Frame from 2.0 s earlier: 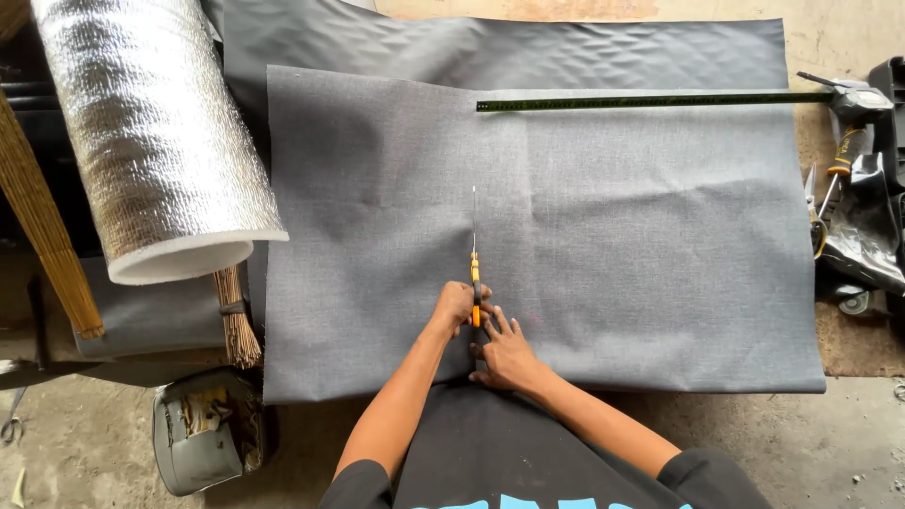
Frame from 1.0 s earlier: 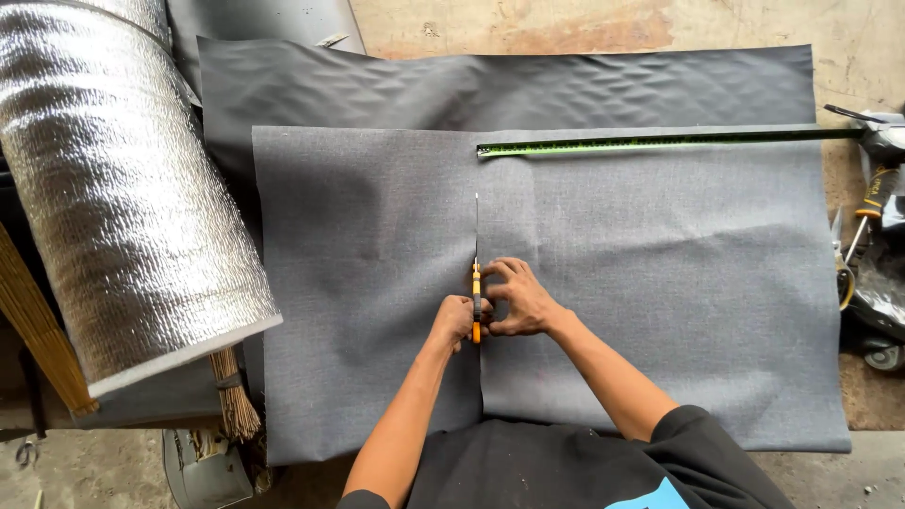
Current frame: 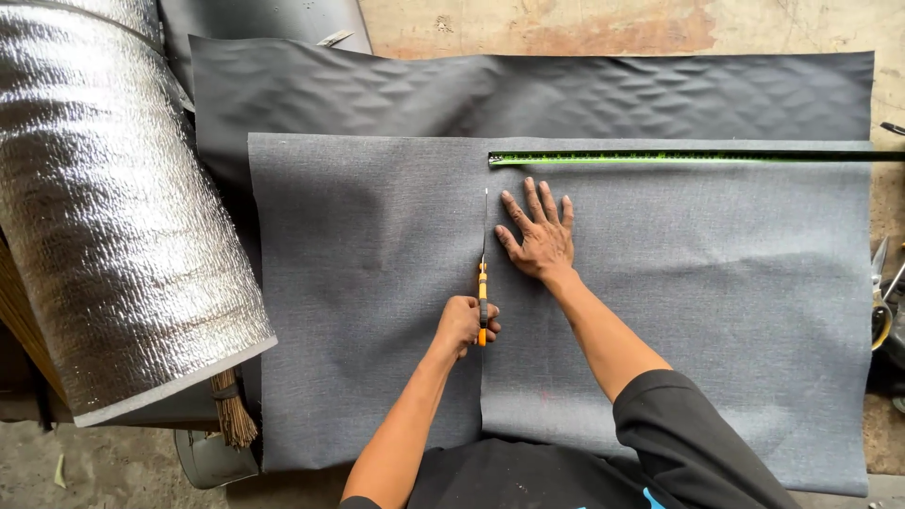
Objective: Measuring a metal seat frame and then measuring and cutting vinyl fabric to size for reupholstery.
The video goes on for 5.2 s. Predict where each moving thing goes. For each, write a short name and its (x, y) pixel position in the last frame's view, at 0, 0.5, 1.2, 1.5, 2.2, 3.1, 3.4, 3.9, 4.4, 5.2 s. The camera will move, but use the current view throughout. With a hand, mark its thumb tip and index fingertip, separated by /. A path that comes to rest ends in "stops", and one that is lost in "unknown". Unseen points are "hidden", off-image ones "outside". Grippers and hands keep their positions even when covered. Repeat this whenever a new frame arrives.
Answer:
orange-handled scissors: (482, 286) (483, 264) (483, 227) (483, 206) (485, 171) (458, 111) (445, 217) (398, 344) (400, 341) hidden
wide dark vinyl sheet: (679, 283) (674, 273) (677, 268) (677, 264) (671, 261) (668, 260) (659, 265) (688, 296) (639, 294) (643, 403)
left hand: (498, 310)/(493, 316) (498, 290)/(493, 298) (498, 251)/(493, 260) (498, 232)/(494, 241) (499, 198)/(495, 205) (484, 136)/(480, 142) (472, 239)/(466, 248) (412, 374)/(406, 382) (427, 333)/(398, 331) (537, 337)/(513, 292)
right hand: (497, 229)/(503, 194) (500, 225)/(502, 193) (501, 227)/(505, 193) (502, 226)/(506, 191) (502, 226)/(507, 191) (503, 224)/(509, 190) (503, 224)/(510, 190) (533, 233)/(543, 200) (674, 447)/(685, 463) outside

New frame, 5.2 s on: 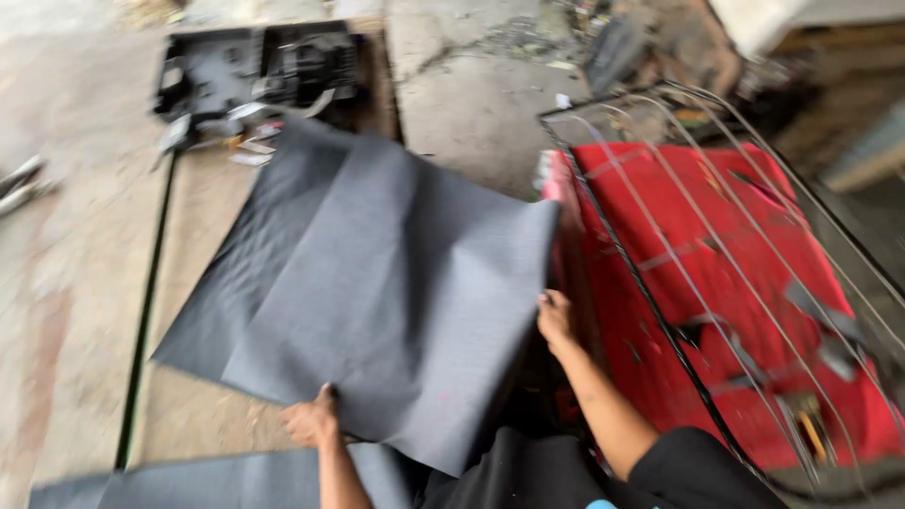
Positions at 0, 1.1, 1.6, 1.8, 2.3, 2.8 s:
wide dark vinyl sheet: (375, 290) (609, 309) (792, 202) (836, 176) (737, 244) (732, 234)
right hand: (542, 297)/(538, 293) outside unknown

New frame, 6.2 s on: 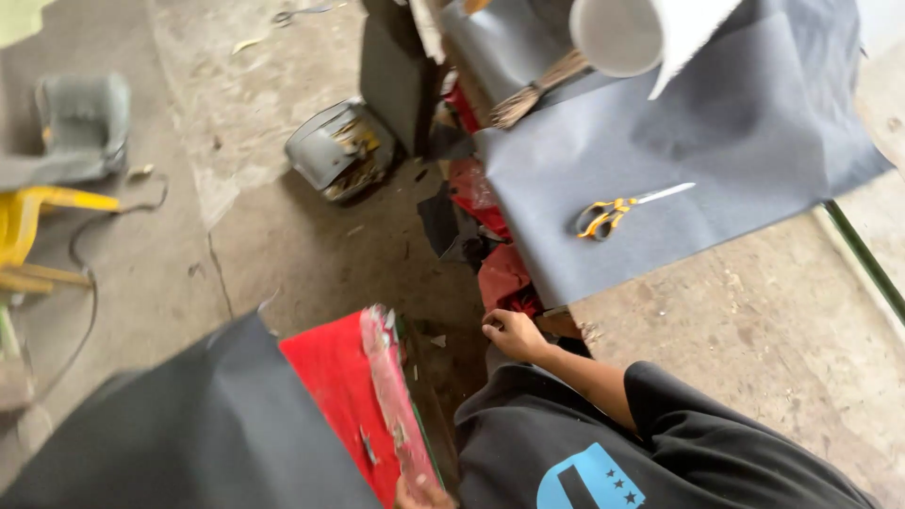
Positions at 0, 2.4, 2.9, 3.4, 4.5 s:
orange-handled scissors: (619, 208) hidden (802, 159) (729, 205) (803, 198)
long dark vinyl strip: (679, 156) (568, 302) outside (877, 506) (887, 346)
right hand: (485, 328)/(484, 326) (851, 254)/(840, 251) unknown

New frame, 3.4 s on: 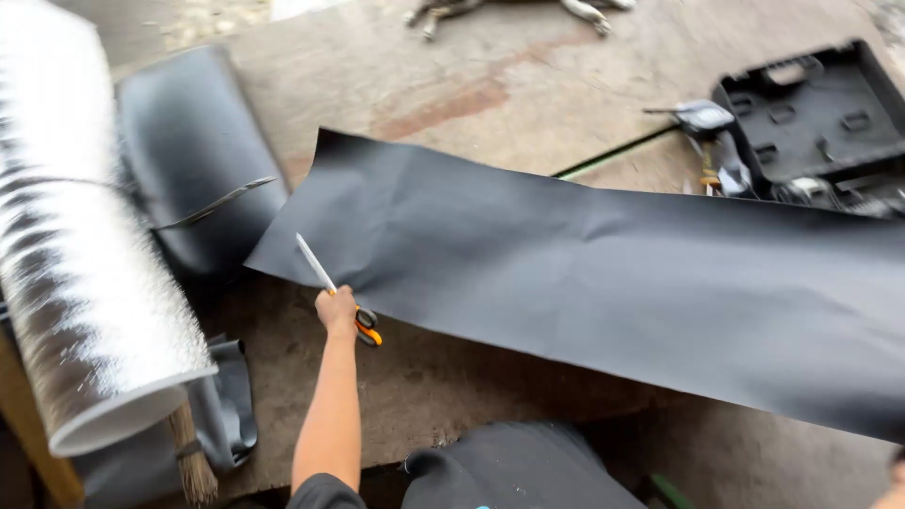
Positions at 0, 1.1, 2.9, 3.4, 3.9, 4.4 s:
orange-handled scissors: (339, 297) (348, 238) (433, 303) (438, 310) (495, 367) (590, 416)
long dark vinyl strip: (594, 276) (473, 214) stops
green-bladed tape measure: (701, 119) (701, 119) hidden hidden outside outside
left hand: (348, 291)/(342, 293) (356, 226)/(348, 231) (446, 301)/(423, 301) (445, 293)/(435, 298) (513, 351)/(514, 361) (620, 384)/(647, 409)
right hand: outside (579, 455)/(577, 472) unknown

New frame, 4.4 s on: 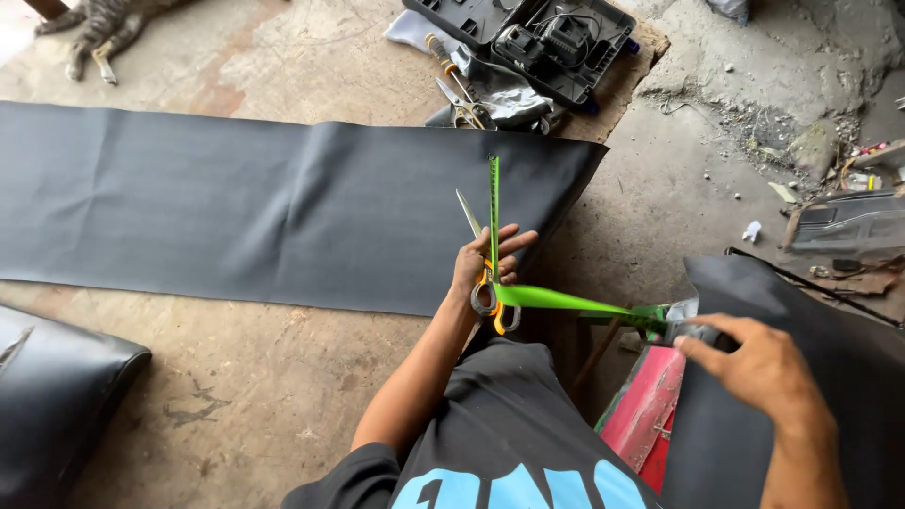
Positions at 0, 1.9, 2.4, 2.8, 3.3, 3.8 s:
orange-handled scissors: (485, 264) (326, 351) (340, 374) (424, 406) (447, 412) (513, 370)
long dark vinyl strip: (290, 212) (290, 212) (290, 212) (299, 226) (310, 243) (359, 259)
green-bladed tape measure: (693, 334) hidden (392, 268) stops
left hand: (487, 228)/(515, 230) (327, 353)/(309, 347) (358, 372)/(332, 375) (428, 406)/(426, 402) (446, 419)/(431, 407) (521, 368)/(484, 358)

